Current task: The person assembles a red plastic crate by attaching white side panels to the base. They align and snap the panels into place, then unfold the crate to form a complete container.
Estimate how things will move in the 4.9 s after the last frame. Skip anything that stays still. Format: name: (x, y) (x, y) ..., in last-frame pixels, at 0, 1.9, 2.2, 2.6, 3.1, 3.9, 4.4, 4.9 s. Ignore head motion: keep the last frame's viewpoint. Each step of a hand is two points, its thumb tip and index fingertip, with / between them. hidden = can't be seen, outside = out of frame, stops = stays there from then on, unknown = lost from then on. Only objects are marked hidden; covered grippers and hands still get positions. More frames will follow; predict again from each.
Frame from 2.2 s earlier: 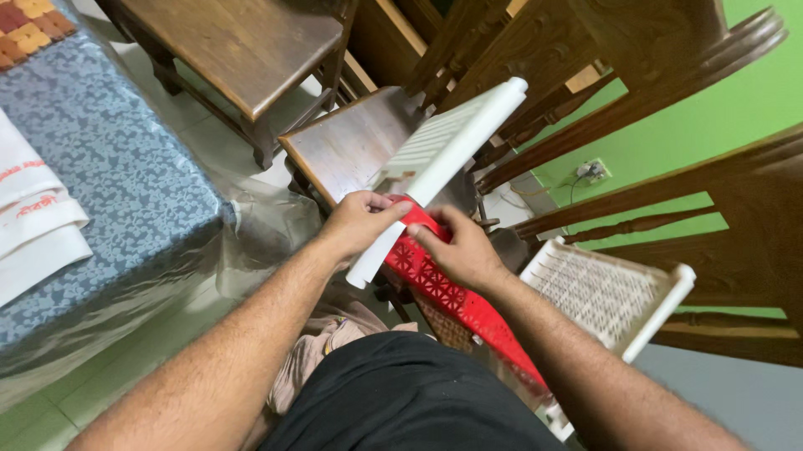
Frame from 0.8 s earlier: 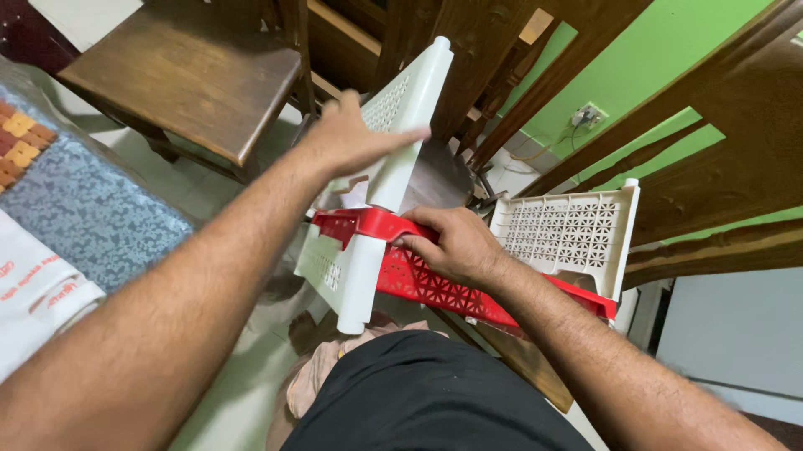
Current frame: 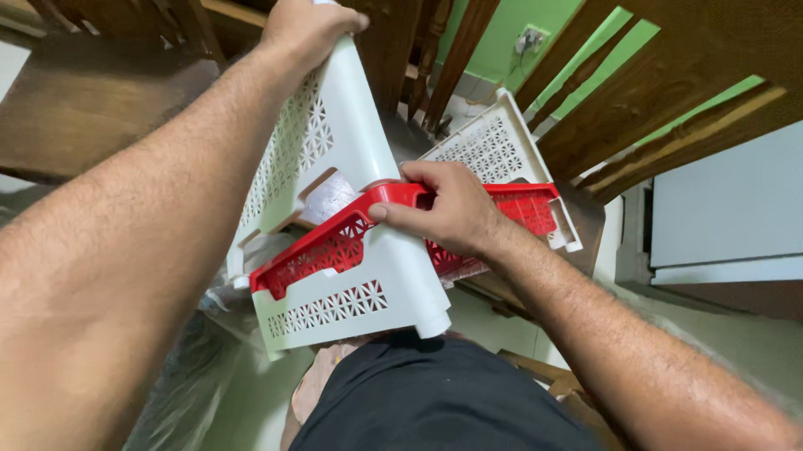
red plastic crate with white side panels: (395, 219) (412, 204) (438, 205) (418, 192) (413, 183) (329, 154) (314, 161) (310, 161)
left hand: (359, 27)/(344, 37) (375, 30)/(330, 9) (427, 182)/(376, 158) (398, 199)/(391, 152) (382, 214)/(389, 151) (159, 178)/(77, 147) (183, 140)/(179, 132) (184, 158)/(191, 147)
right hand: (382, 215)/(404, 207) (416, 116)/(419, 168) (411, 99)/(413, 147) (471, 65)/(444, 100) outside (519, 99)/(488, 96) (467, 154)/(448, 159) (462, 142)/(446, 138)

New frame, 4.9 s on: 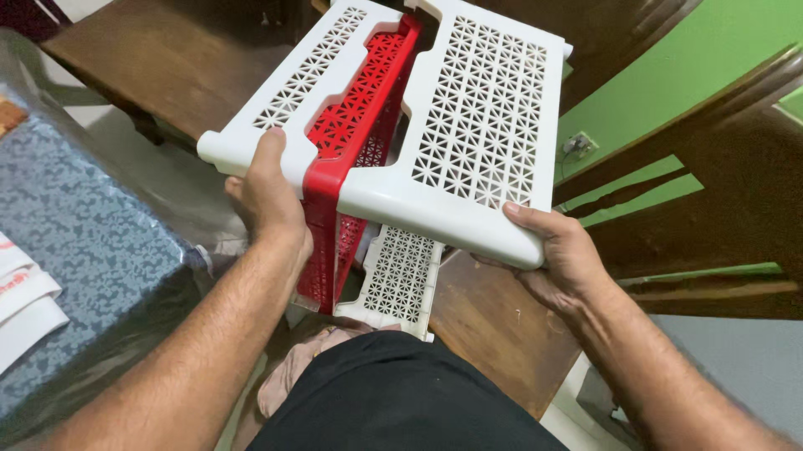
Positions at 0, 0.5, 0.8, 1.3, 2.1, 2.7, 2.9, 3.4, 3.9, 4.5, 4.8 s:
red plastic crate with white side panels: (374, 175) (367, 179) (377, 179) (385, 181) (383, 181) (382, 177) (396, 173) (415, 183) (413, 196) (408, 208) (401, 208)
left hand: (273, 133)/(275, 126) (267, 135)/(264, 127) (273, 141)/(270, 133) (277, 137)/(279, 126) (283, 130)/(284, 131) (268, 143)/(275, 145) (250, 163)/(279, 161) (347, 120)/(303, 66) (407, 100)/(394, 52) (409, 112)/(402, 66) (410, 114)/(397, 71)
right hand: (510, 207)/(491, 198) (500, 224)/(481, 220) (501, 242)/(482, 233) (494, 263)/(472, 252) (514, 241)/(488, 229) (491, 255)/(478, 234) (506, 256)/(491, 236) (535, 260)/(516, 244) (521, 219)/(530, 211) (439, 84)/(451, 43) (420, 78)/(428, 75)

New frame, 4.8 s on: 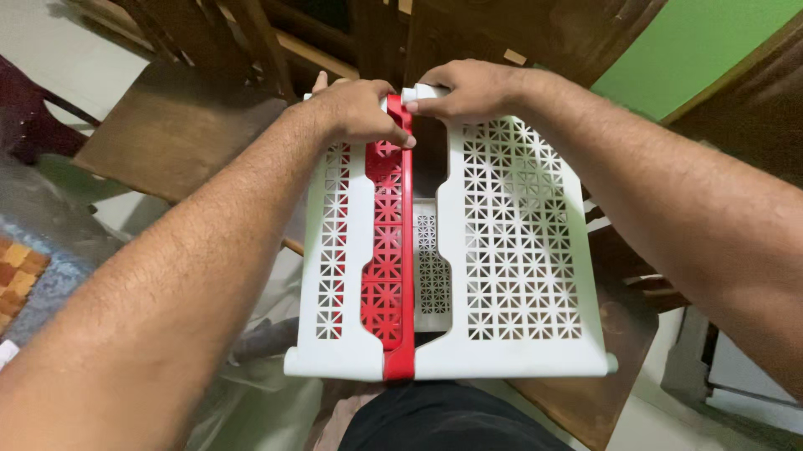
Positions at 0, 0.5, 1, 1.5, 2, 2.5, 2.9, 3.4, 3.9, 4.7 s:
red plastic crate with white side panels: (420, 244) (419, 239) (418, 239) (408, 241) (414, 242) (422, 240) (428, 241) (438, 253) (437, 255) (428, 268)
left hand: (409, 148)/(390, 100) (406, 143)/(394, 100) (408, 140)/(396, 98) (401, 141)/(389, 93) (364, 113)/(293, 78) (360, 92)/(355, 108) (364, 92)/(352, 102) (403, 117)/(386, 125) (421, 100)/(399, 121) (424, 104)/(398, 127)
right hand: (411, 108)/(424, 95) (425, 105)/(435, 100) (419, 108)/(429, 111) (430, 104)/(436, 98) (564, 87)/(567, 86) (541, 101)/(525, 122) (546, 103)/(529, 126) (485, 120)/(501, 124) (448, 114)/(466, 133) (641, 72)/(566, 93)

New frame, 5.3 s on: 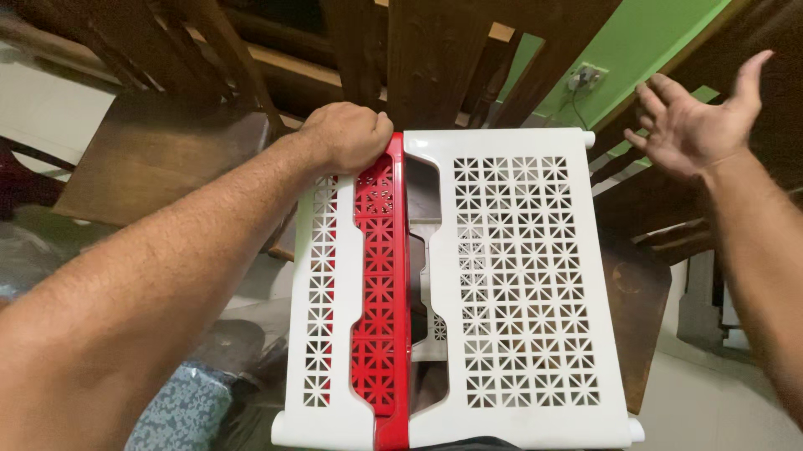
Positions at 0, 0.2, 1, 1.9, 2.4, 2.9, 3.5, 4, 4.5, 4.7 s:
red plastic crate with white side panels: (420, 282) (417, 288) (408, 284) (411, 288) (423, 259) (430, 266) (429, 264) (422, 261) stops
left hand: (386, 119)/(362, 150) (390, 122)/(368, 149) (384, 121)/(363, 147) (376, 125)/(358, 150) (369, 109)/(352, 133) (382, 107)/(367, 128) (387, 105)/(364, 132) (406, 121)/(391, 125) (386, 118)/(381, 111) (342, 126)/(310, 96)
right hand: (768, 47)/(644, 74) (646, 64)/(546, 89) (651, 57)/(555, 82) (744, 63)/(618, 77) (611, 75)/(558, 103) (528, 98)/(524, 130) (527, 101)/(524, 133) (549, 120)/(536, 135) (567, 274)/(556, 279) (568, 294)/(561, 297)

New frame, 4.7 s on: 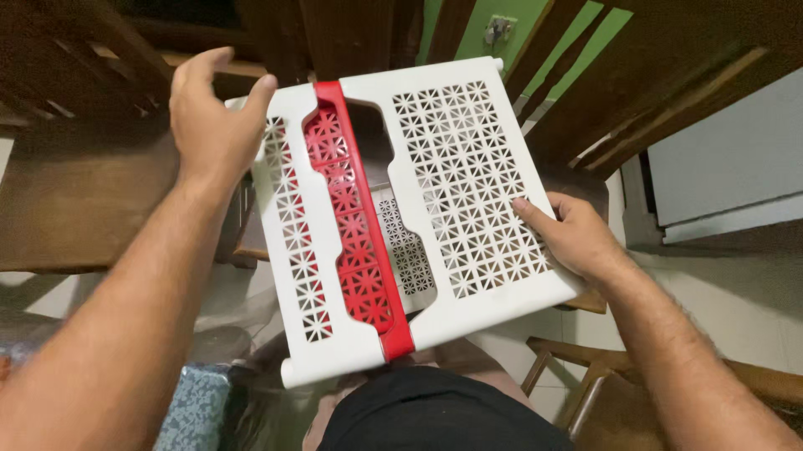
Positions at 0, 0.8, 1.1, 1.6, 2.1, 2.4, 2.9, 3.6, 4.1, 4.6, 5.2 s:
red plastic crate with white side panels: (383, 215) (395, 228) (393, 235) (403, 244) (388, 233) (392, 225) (390, 223) (402, 207) (399, 205) (405, 201) (389, 202)
left hand: (274, 88)/(233, 63) (321, 295)/(304, 288) (317, 296)/(303, 296) (325, 280)/(304, 284) (319, 276)/(300, 276) (317, 266)/(298, 267) (316, 265)/(299, 266) (343, 259)/(321, 259) (333, 259)/(315, 260) (332, 259)/(318, 261) (332, 259)/(266, 235)
right hand: (518, 203)/(514, 212) (509, 179)/(499, 191) (608, 154)/(555, 163) (600, 208)/(507, 207) (690, 186)/(578, 176) (611, 199)/(498, 193) (696, 177)/(583, 174) (683, 196)/(568, 188) (641, 188)/(526, 184) (670, 192)/(578, 184) (513, 185)/(485, 179)

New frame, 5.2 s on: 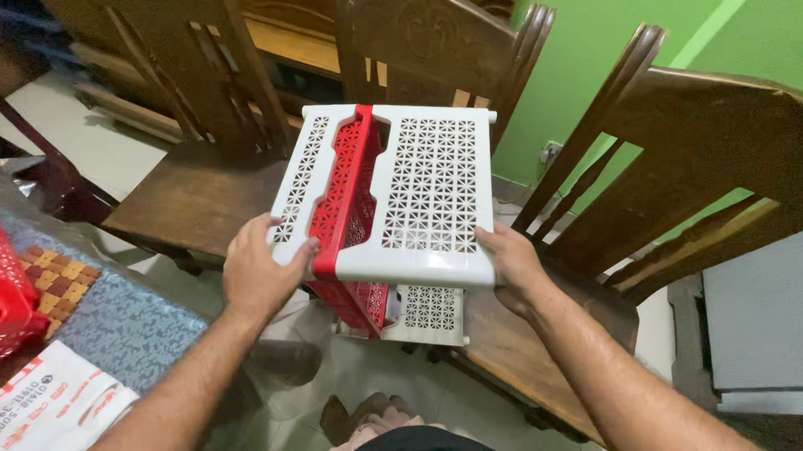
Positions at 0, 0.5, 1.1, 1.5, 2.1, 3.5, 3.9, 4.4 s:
red plastic crate with white side panels: (376, 219) (336, 223) (331, 243) (336, 244) (363, 238) (474, 270) (475, 258) (478, 257)
left hand: (323, 250)/(284, 222) (343, 276)/(352, 205) (300, 266)/(257, 199) (313, 234)/(262, 198) (294, 171)/(287, 168) (378, 229)/(370, 233) (376, 230)/(373, 228) (392, 221)/(380, 222)
right hand: (477, 227)/(460, 223) (421, 235)/(403, 230) (462, 292)/(465, 298) (453, 283)/(453, 291) (508, 275)/(509, 283) (603, 291)/(607, 299) (602, 284)/(605, 292) (597, 276)/(606, 286)

